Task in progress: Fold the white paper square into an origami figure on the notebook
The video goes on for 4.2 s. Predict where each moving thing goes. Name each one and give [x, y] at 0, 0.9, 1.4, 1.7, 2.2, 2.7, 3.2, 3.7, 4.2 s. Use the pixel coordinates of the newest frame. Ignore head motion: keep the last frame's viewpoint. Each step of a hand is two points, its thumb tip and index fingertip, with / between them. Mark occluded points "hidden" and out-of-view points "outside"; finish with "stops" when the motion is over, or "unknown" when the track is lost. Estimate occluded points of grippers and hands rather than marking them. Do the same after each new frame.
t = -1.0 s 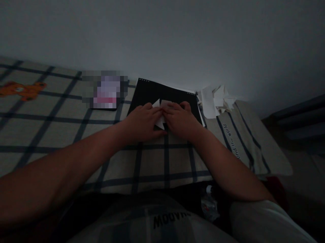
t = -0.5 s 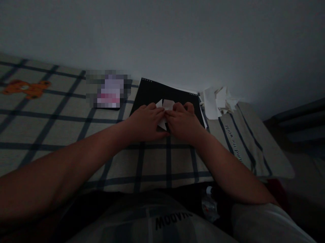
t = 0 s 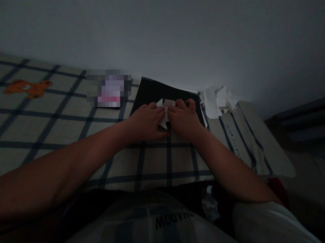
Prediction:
right hand: [172, 116]/[169, 116] [167, 117]/[162, 118] [174, 109]/[168, 105] [174, 110]/[167, 98] [176, 105]/[170, 98] [173, 109]/[172, 111] [173, 113]/[172, 117] stops

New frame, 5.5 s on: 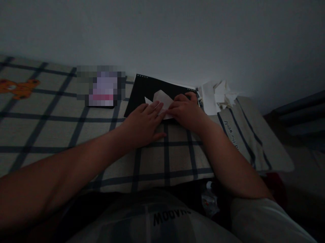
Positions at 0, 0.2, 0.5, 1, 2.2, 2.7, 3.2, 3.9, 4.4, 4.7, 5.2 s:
left hand: [165, 133]/[165, 112] [165, 130]/[164, 111] [160, 115]/[163, 106] [159, 116]/[165, 104] [155, 118]/[161, 114] [156, 118]/[163, 115] [160, 118]/[165, 112] [162, 125]/[162, 120] [164, 128]/[164, 116] [165, 128]/[164, 115] [166, 132]/[164, 116]

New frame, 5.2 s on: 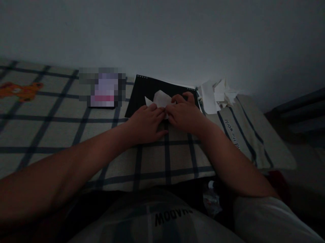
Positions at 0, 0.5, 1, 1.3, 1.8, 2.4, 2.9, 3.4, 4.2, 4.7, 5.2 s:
left hand: [167, 131]/[165, 116] [168, 132]/[165, 115] [169, 133]/[166, 114] [169, 134]/[165, 114] [168, 133]/[166, 113] [168, 133]/[165, 113] [166, 130]/[166, 111] [162, 125]/[163, 106] [161, 126]/[162, 106] [162, 122]/[163, 107] [160, 119]/[160, 109]
right hand: [168, 113]/[165, 114] [166, 113]/[163, 113] [172, 105]/[167, 105] [177, 98]/[170, 96] [169, 103]/[165, 103] [166, 108]/[161, 104] [172, 107]/[167, 107] [168, 107]/[165, 108] [165, 116]/[164, 110] [166, 111]/[164, 113] [169, 115]/[164, 113]

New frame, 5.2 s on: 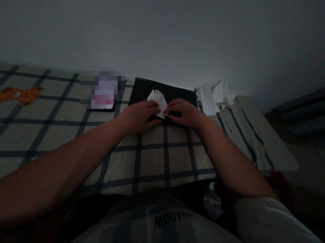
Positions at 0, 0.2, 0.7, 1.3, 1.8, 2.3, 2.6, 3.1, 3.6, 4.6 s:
right hand: [169, 116]/[163, 115] [172, 116]/[161, 111] [170, 115]/[161, 113] [171, 114]/[160, 110] [169, 109]/[159, 105] [163, 112]/[158, 111] [161, 113]/[157, 109] [160, 112]/[158, 104] [162, 109]/[158, 103] [164, 110]/[159, 106]

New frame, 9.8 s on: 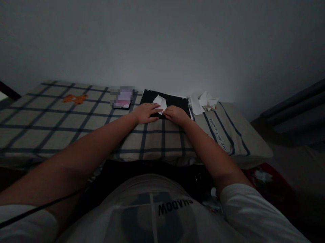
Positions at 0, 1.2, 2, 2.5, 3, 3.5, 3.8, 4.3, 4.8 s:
left hand: [158, 119]/[162, 110] [158, 118]/[162, 111] [157, 120]/[161, 111] [158, 122]/[161, 113] [157, 123]/[161, 113] [157, 120]/[160, 116] [157, 118]/[159, 116] [156, 119]/[159, 118] [156, 120]/[158, 115]

